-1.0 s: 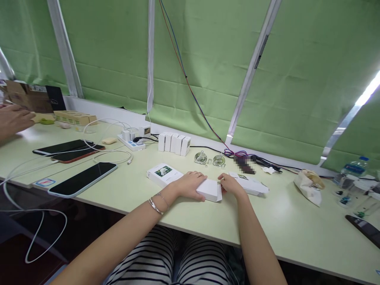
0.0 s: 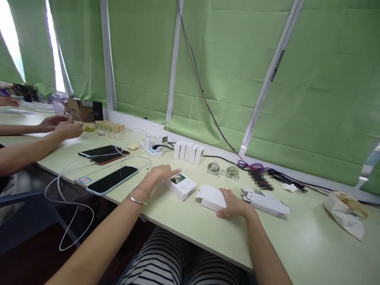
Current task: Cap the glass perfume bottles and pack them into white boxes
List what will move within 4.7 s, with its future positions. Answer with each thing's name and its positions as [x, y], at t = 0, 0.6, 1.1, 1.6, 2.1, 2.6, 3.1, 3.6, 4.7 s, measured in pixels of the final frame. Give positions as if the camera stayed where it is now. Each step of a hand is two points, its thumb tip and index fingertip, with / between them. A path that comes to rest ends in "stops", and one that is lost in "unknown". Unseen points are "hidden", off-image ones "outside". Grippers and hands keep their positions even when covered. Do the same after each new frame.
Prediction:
plain white cardboard insert: [211, 198] [217, 190] [230, 175] [239, 170] [235, 170] [231, 172] [228, 174] [224, 174] [222, 178]
white perfume box with green picture: [184, 179] [189, 178] [211, 195] [221, 197] [222, 200] [220, 202] [215, 202] stops
right hand: [219, 216]/[218, 190] [220, 206]/[224, 186] [226, 186]/[228, 172] [230, 182]/[230, 172] [226, 182]/[229, 172] [226, 183]/[224, 175] [224, 187]/[222, 173] [219, 187]/[218, 172] [228, 186]/[231, 166]

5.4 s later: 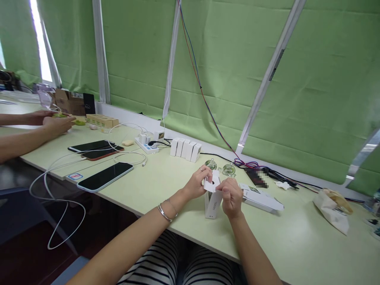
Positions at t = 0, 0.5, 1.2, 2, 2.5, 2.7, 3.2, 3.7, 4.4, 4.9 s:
white perfume box with green picture: [213, 200] [213, 196] [186, 174] [176, 176] stops
round glass perfume bottle: [211, 165] [211, 165] [211, 165] [212, 166] [211, 181] stops
right hand: [224, 188]/[216, 194] [224, 180]/[216, 183] [231, 175]/[226, 177] [228, 179]/[224, 178] [214, 175]/[216, 171] [212, 176]/[214, 172] [220, 168]/[219, 167] [216, 173]/[214, 173] [216, 174]/[216, 174] [216, 176]/[216, 175]

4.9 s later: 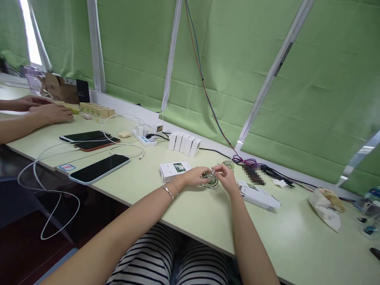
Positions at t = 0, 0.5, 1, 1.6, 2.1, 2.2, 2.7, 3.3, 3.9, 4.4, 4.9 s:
right hand: [215, 172]/[215, 171] [213, 170]/[215, 172] [213, 171]/[214, 171] [213, 171]/[215, 172] [214, 171]/[215, 171] [220, 168]/[218, 167] [215, 170]/[216, 164] [211, 176]/[209, 166] [205, 179]/[203, 177] [221, 166]/[223, 163] [226, 162]/[232, 162]

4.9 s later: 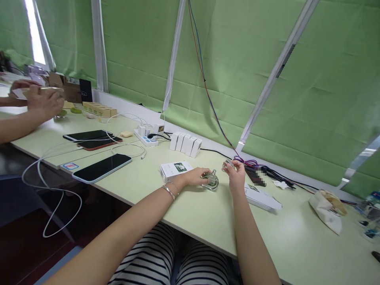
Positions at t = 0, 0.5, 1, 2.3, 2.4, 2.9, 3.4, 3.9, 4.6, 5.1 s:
small clear perfume cap: [229, 165] [245, 167] [240, 171] [234, 166] [234, 166] [223, 169] [223, 168] [225, 166] [220, 168] [215, 171]
left hand: [209, 182]/[212, 178] [210, 181]/[212, 178] [210, 180]/[213, 172] [201, 181]/[211, 180] [201, 180]/[211, 180] [202, 181]/[209, 178] [209, 185]/[211, 178] stops
right hand: [228, 162]/[233, 163] [248, 164]/[245, 163] [244, 164]/[247, 167] [232, 163]/[235, 162] [232, 163]/[236, 163] [225, 164]/[223, 165] [221, 166]/[223, 165] [228, 164]/[229, 162] [221, 168]/[224, 165] [221, 173]/[215, 168]

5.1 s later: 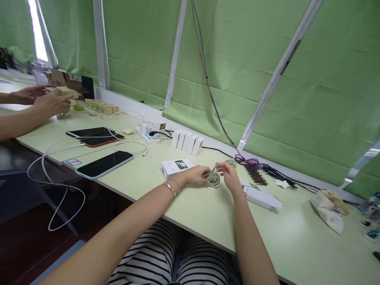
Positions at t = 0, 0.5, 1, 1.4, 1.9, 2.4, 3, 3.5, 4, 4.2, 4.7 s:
white perfume box with green picture: [177, 168] [177, 168] [177, 168] [177, 168] [177, 168] [177, 168] [179, 169] [191, 167] [197, 168] [197, 167] [204, 171]
left hand: [211, 182]/[210, 177] [214, 167]/[219, 163] [212, 166]/[215, 166] [210, 166]/[215, 166] [208, 167]/[214, 167] [203, 161]/[208, 161] [195, 173]/[196, 158] [198, 162]/[206, 145] [196, 151]/[200, 147] [195, 151]/[198, 151] [201, 157]/[208, 159]
right hand: [222, 171]/[216, 166] [225, 175]/[217, 167] [224, 173]/[216, 167] [224, 172]/[216, 167] [223, 172]/[216, 167] [222, 173]/[216, 167] [218, 174]/[216, 165] [215, 177]/[216, 162] [214, 177]/[215, 163] [215, 177]/[215, 163] [222, 169]/[220, 160]

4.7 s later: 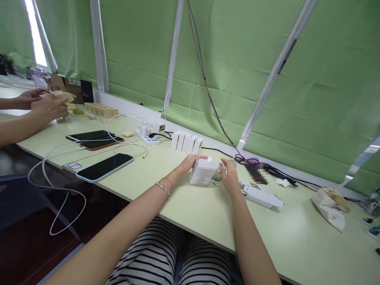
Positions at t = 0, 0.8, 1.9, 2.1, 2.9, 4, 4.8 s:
white perfume box with green picture: [203, 172] [206, 174] [205, 176] [205, 175] [205, 179] [208, 178] [210, 175]
round glass perfume bottle: [216, 180] [216, 180] [216, 180] [216, 181] [213, 163] hidden hidden
left hand: [201, 158]/[208, 159] [203, 165]/[211, 163] [203, 168]/[210, 163] [203, 168]/[210, 164] [207, 170]/[213, 166] [207, 168]/[212, 162] [202, 158]/[210, 157]
right hand: [222, 169]/[219, 160] [220, 165]/[216, 171] [224, 165]/[222, 157] [216, 174]/[218, 165] [216, 166]/[219, 159] [224, 163]/[223, 163] [232, 162]/[229, 167]

